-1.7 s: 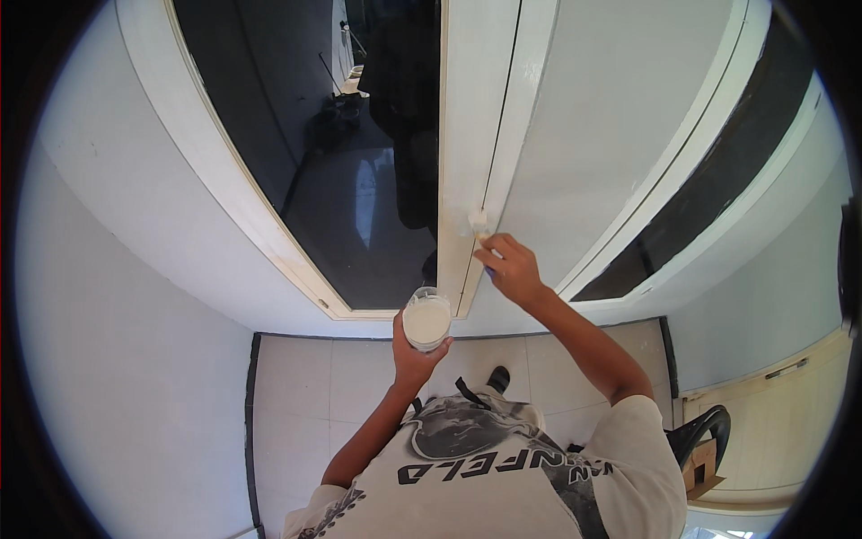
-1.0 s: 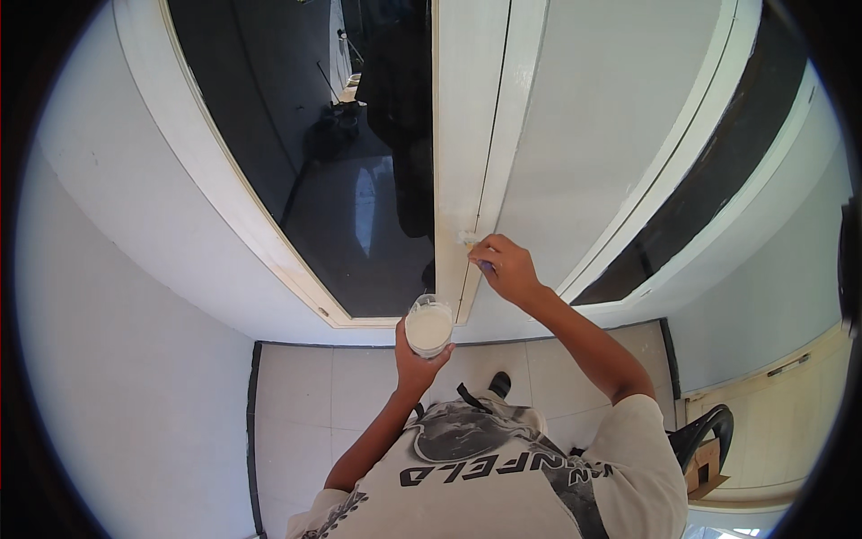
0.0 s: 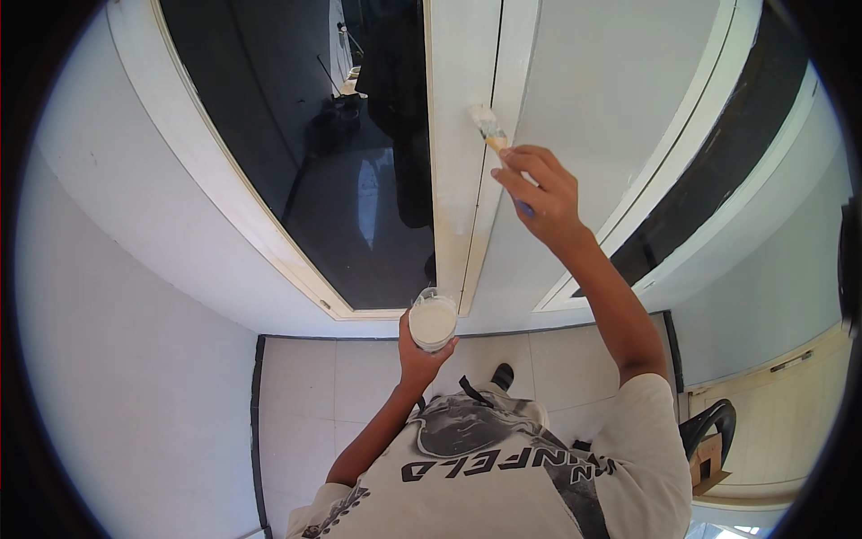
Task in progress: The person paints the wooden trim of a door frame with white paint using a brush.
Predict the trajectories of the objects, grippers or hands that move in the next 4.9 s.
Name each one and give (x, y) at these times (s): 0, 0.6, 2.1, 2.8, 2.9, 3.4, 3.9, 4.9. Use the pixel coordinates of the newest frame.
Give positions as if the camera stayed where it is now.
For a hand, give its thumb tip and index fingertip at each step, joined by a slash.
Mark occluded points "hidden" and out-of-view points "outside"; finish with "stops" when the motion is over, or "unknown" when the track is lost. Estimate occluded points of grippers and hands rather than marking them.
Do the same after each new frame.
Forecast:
wooden paintbrush with purple handle tip: (500, 147) (500, 171) (479, 228) (475, 197) (482, 128) (459, 226) (460, 204) (448, 301)
right hand: (506, 182)/(501, 179) (505, 201)/(500, 199) (490, 244)/(477, 238) (478, 205)/(470, 201) (487, 150)/(481, 142) (467, 233)/(457, 232) (467, 217)/(458, 213) (438, 310)/(445, 300)

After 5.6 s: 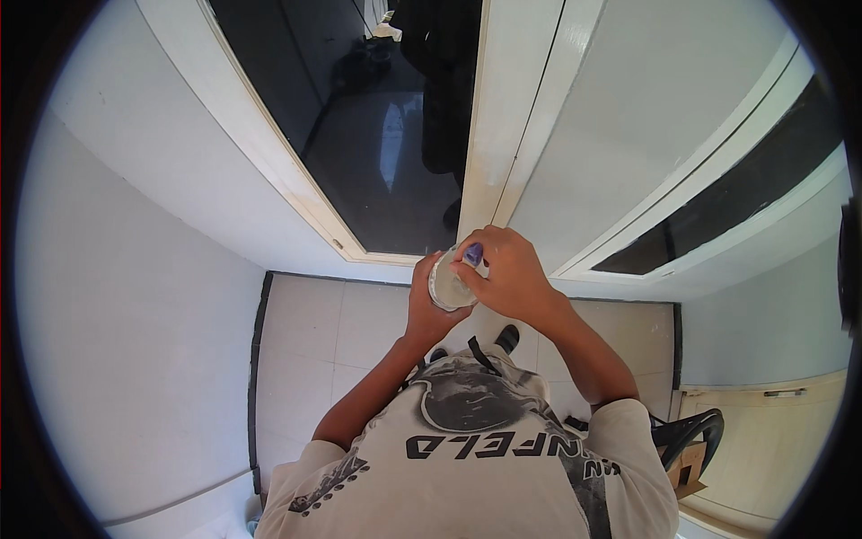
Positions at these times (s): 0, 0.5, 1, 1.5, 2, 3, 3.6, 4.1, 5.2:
clear plastic cup of white paint: (450, 279) (449, 278) (457, 277) (481, 263) (494, 253) (414, 226) (407, 224) (401, 222) (399, 223)
wooden paintbrush with purple handle tip: (467, 259) (495, 248) (475, 254) (541, 236) (557, 243) (498, 215) (520, 191) (534, 185) (514, 229)
right hand: (460, 264)/(471, 255) (507, 230)/(509, 231) (467, 259)/(474, 253) (553, 219)/(553, 221) (576, 235)/(575, 237) (506, 230)/(506, 235) (529, 212)/(524, 215) (540, 201)/(537, 209) (524, 232)/(520, 239)

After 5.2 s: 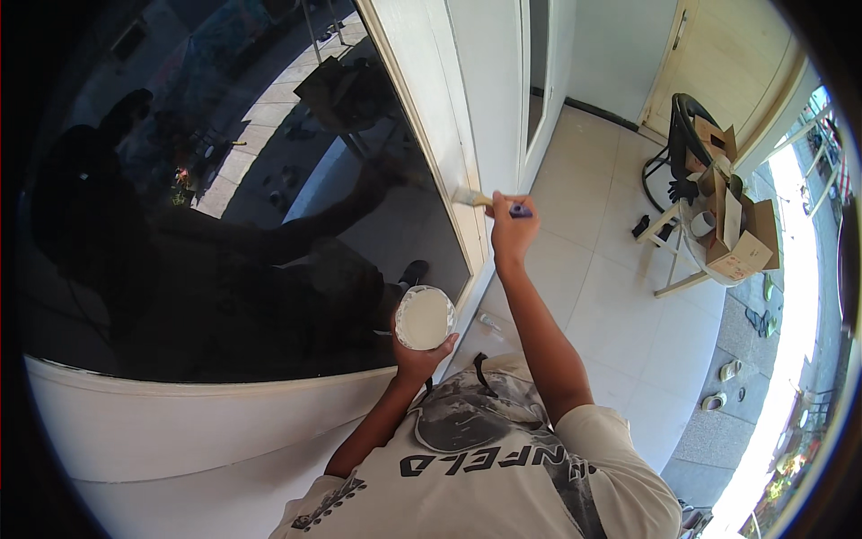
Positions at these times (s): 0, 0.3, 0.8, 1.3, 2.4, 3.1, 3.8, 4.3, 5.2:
wooden paintbrush with purple handle tip: (486, 202) (476, 115) (472, 152) (480, 193) (480, 75) (481, 130) (477, 149) (489, 228) (504, 236)
right hand: (494, 193)/(498, 201) (502, 114)/(502, 124) (484, 139)/(488, 151) (493, 183)/(497, 192) (493, 72)/(497, 84) (495, 126)/(497, 136) (493, 145)/(496, 154) (497, 214)/(498, 222) (514, 231)/(518, 236)

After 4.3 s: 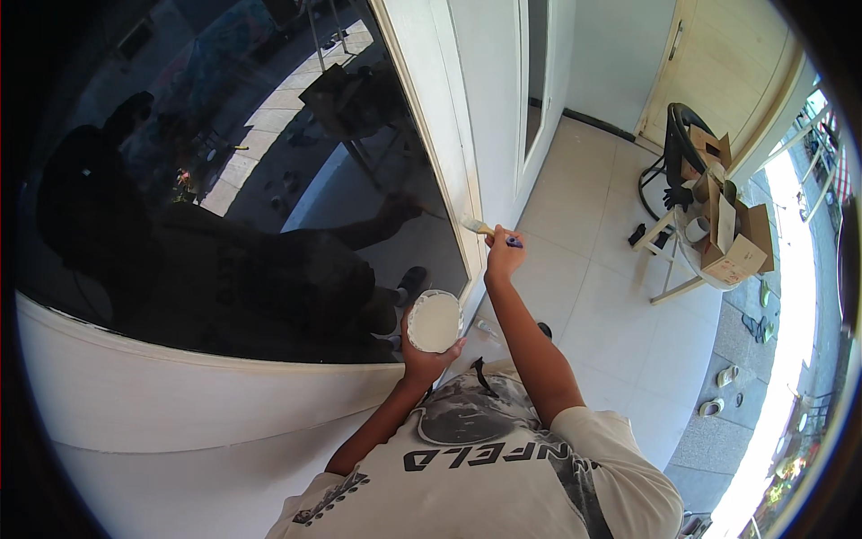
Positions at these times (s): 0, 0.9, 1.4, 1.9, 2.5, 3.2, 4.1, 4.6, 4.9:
clear plastic cup of white paint: (435, 322) (440, 319) (454, 322) (518, 322) (526, 278) (505, 218) (521, 178) (534, 181) (533, 182)
wooden paintbrush with purple handle tip: (489, 232) (503, 240) (521, 236) (622, 237) (614, 201) (545, 119) (556, 74) (541, 126) (540, 136)
left hand: (461, 344)/(421, 305) (467, 339)/(421, 304) (485, 339)/(431, 311) (553, 338)/(501, 310) (559, 299)/(506, 264) (540, 224)/(477, 215) (553, 181)/(494, 187) (562, 177)/(503, 183) (560, 178)/(503, 184)
right hand: (496, 219)/(497, 226) (512, 235)/(516, 240) (538, 229)/(541, 232) (638, 234)/(638, 229) (632, 194)/(633, 193) (557, 105)/(557, 103) (549, 67)/(537, 53) (548, 134)/(539, 122) (550, 143)/(539, 132)

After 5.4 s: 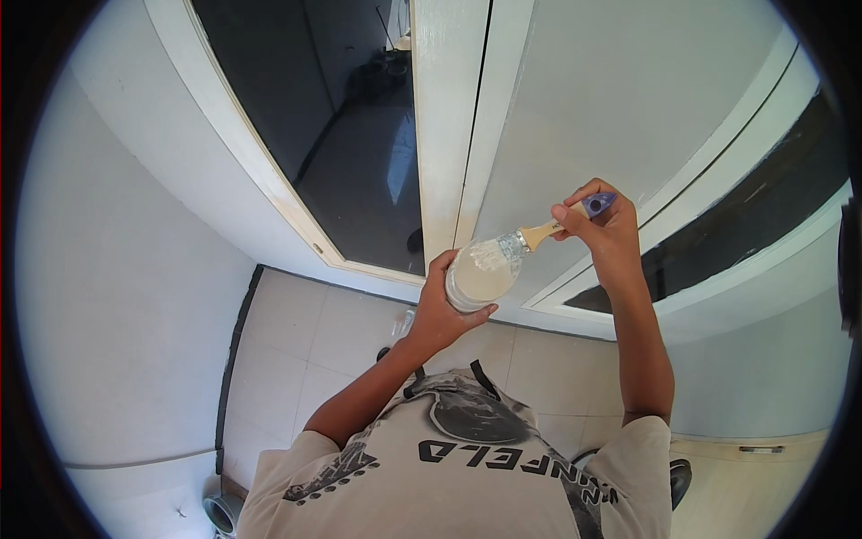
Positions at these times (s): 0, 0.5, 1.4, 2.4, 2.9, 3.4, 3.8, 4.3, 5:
clear plastic cup of white paint: (481, 275) (479, 275) (468, 265) (449, 253) (454, 252) (456, 248) (456, 249) (451, 248) (446, 249)
wooden paintbrush with purple handle tip: (540, 233) (540, 238) hidden outside hidden hidden hidden outside hidden
left hand: (493, 310)/(456, 251) (496, 307)/(459, 254) (490, 303)/(448, 244) (474, 292)/(431, 233) (479, 291)/(435, 231) (485, 286)/(441, 226) (479, 287)/(432, 226) (476, 289)/(426, 221) unknown

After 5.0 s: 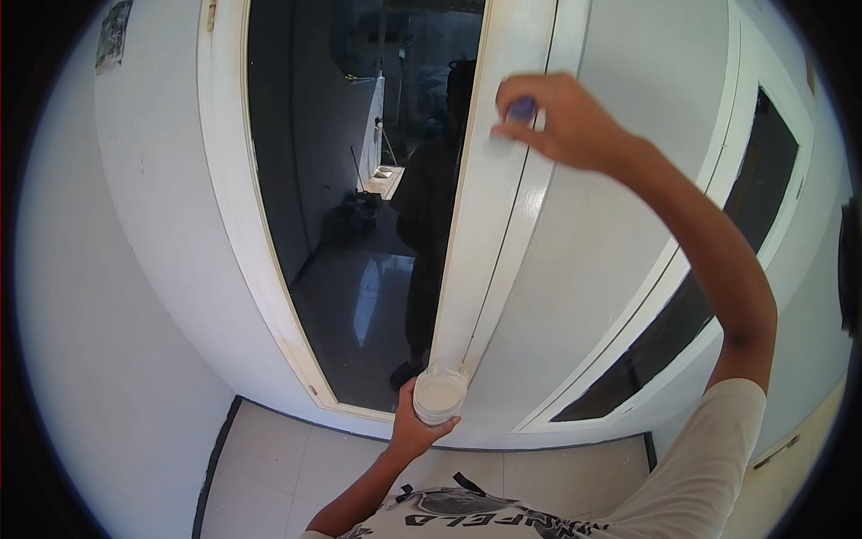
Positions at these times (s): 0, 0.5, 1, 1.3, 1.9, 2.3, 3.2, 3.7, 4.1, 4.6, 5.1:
clear plastic cup of white paint: (438, 395) (436, 396) (435, 398) (434, 397) (433, 403) (432, 407) (428, 442) (426, 463) (420, 462) (415, 465) hidden
wooden paintbrush with purple handle tip: (516, 116) (506, 184) (518, 107) (533, 69) (518, 113) (464, 263) (545, 399) (512, 443) (430, 457) (423, 456) (418, 461)
right hand: (497, 125)/(507, 116) (493, 177)/(507, 174) (523, 120)/(534, 114) (524, 71)/(541, 66) (504, 124)/(520, 118) (467, 275)/(472, 271) (564, 398)/(569, 397) (535, 439)/(549, 432) (420, 461)/(434, 454) (410, 466)/(423, 458) (407, 469)/(418, 461)

